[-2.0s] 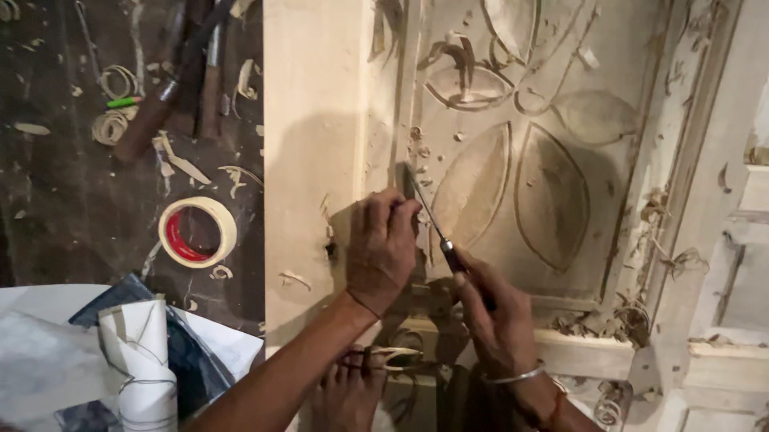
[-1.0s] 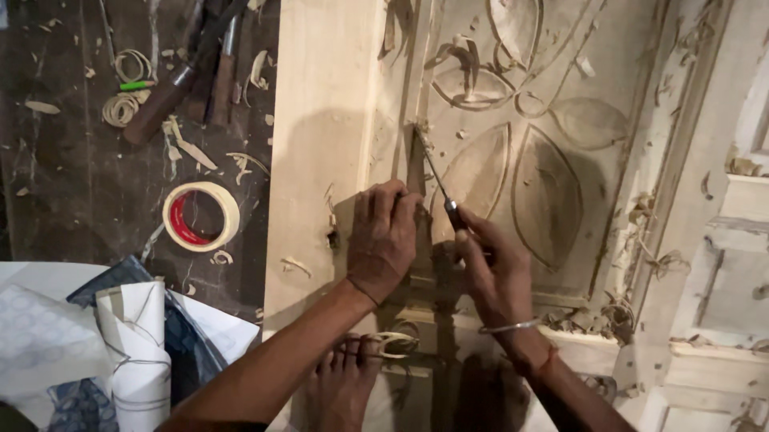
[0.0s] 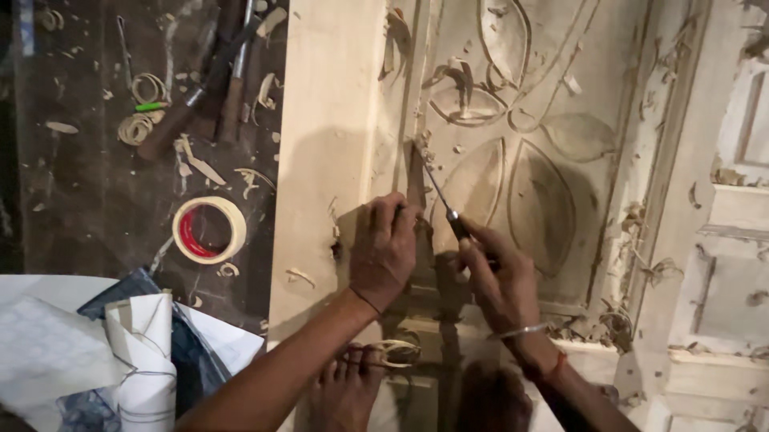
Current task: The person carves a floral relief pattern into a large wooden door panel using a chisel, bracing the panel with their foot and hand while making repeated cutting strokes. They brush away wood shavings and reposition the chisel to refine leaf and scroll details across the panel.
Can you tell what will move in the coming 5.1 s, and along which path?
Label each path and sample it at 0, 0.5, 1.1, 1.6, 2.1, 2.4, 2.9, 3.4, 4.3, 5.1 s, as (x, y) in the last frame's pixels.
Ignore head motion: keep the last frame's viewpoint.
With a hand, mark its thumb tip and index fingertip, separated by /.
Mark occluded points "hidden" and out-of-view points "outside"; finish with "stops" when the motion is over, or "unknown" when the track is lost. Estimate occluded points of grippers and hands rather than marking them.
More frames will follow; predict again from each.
narrow chisel with dark wooden handle: (451, 212) (452, 187) (453, 189) (452, 183) (451, 170) (465, 156) (497, 127) (538, 157) (439, 229) (433, 221)
left hand: (409, 223)/(417, 210) (411, 218)/(413, 208) (411, 218)/(416, 206) (409, 218)/(414, 204) (410, 222)/(418, 205) (416, 223)/(424, 202) (446, 216)/(445, 198) (437, 209)/(443, 200) (434, 177)/(417, 197) (417, 164)/(413, 188)
right hand: (466, 242)/(465, 216) (469, 224)/(465, 201) (469, 224)/(466, 198) (466, 217)/(463, 194) (463, 197)/(460, 175) (479, 189)/(474, 169) (520, 152)/(511, 134) (562, 204)/(535, 193) (456, 263)/(450, 234) (444, 257)/(444, 226)

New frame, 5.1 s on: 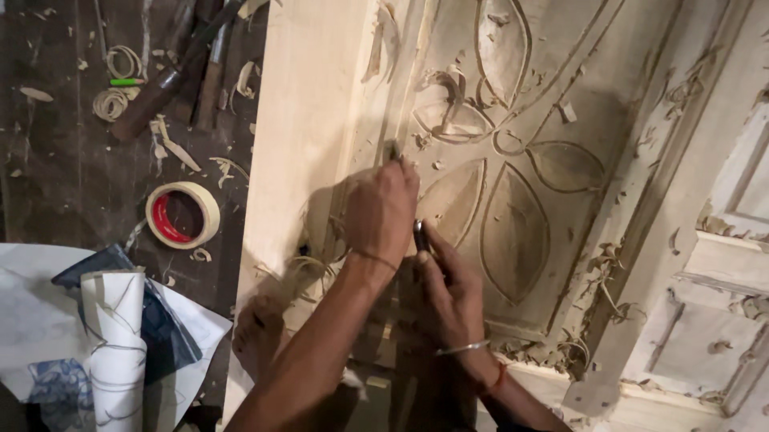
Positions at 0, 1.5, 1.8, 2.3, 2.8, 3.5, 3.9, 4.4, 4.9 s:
narrow chisel with dark wooden handle: (417, 222) (434, 172) (434, 173) (438, 172) (438, 170) (442, 166) (444, 152) (443, 147) (440, 155)
left hand: (407, 161)/(401, 185) (430, 157)/(453, 174) (432, 156)/(455, 175) (434, 151)/(458, 173) (435, 156)/(457, 174) (441, 148)/(464, 169) (437, 136)/(459, 162) (443, 138)/(463, 160) (441, 133)/(462, 154)
right hand: (424, 259)/(429, 227) (446, 208)/(442, 170) (449, 209)/(447, 172) (453, 206)/(451, 169) (453, 210)/(448, 174) (453, 200)/(450, 164) (454, 195)/(452, 159) (455, 188)/(455, 155) (453, 188)/(455, 153)

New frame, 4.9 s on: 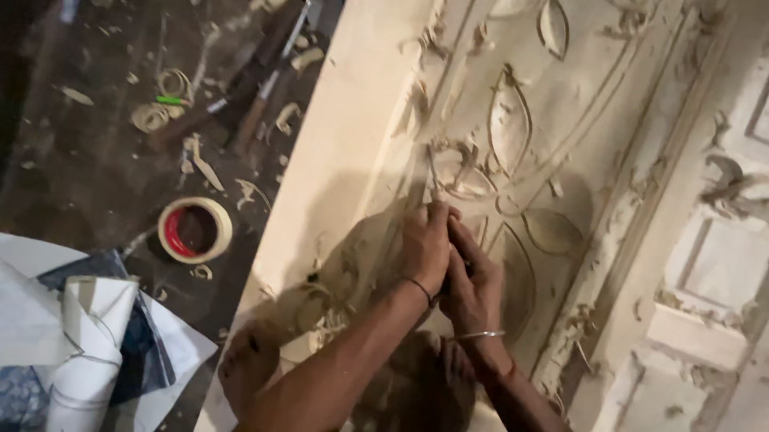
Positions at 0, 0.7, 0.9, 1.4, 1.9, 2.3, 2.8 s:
left hand: (444, 194)/(458, 214) (444, 190)/(454, 213) (447, 184)/(459, 204) (445, 181)/(460, 205) (448, 184)/(461, 204) (450, 176)/(464, 202) (448, 183)/(464, 207)
right hand: (451, 242)/(455, 212) (450, 237)/(453, 209) (451, 233)/(456, 203) (456, 236)/(457, 207) (455, 235)/(456, 206) (462, 218)/(462, 190) (457, 234)/(456, 206)

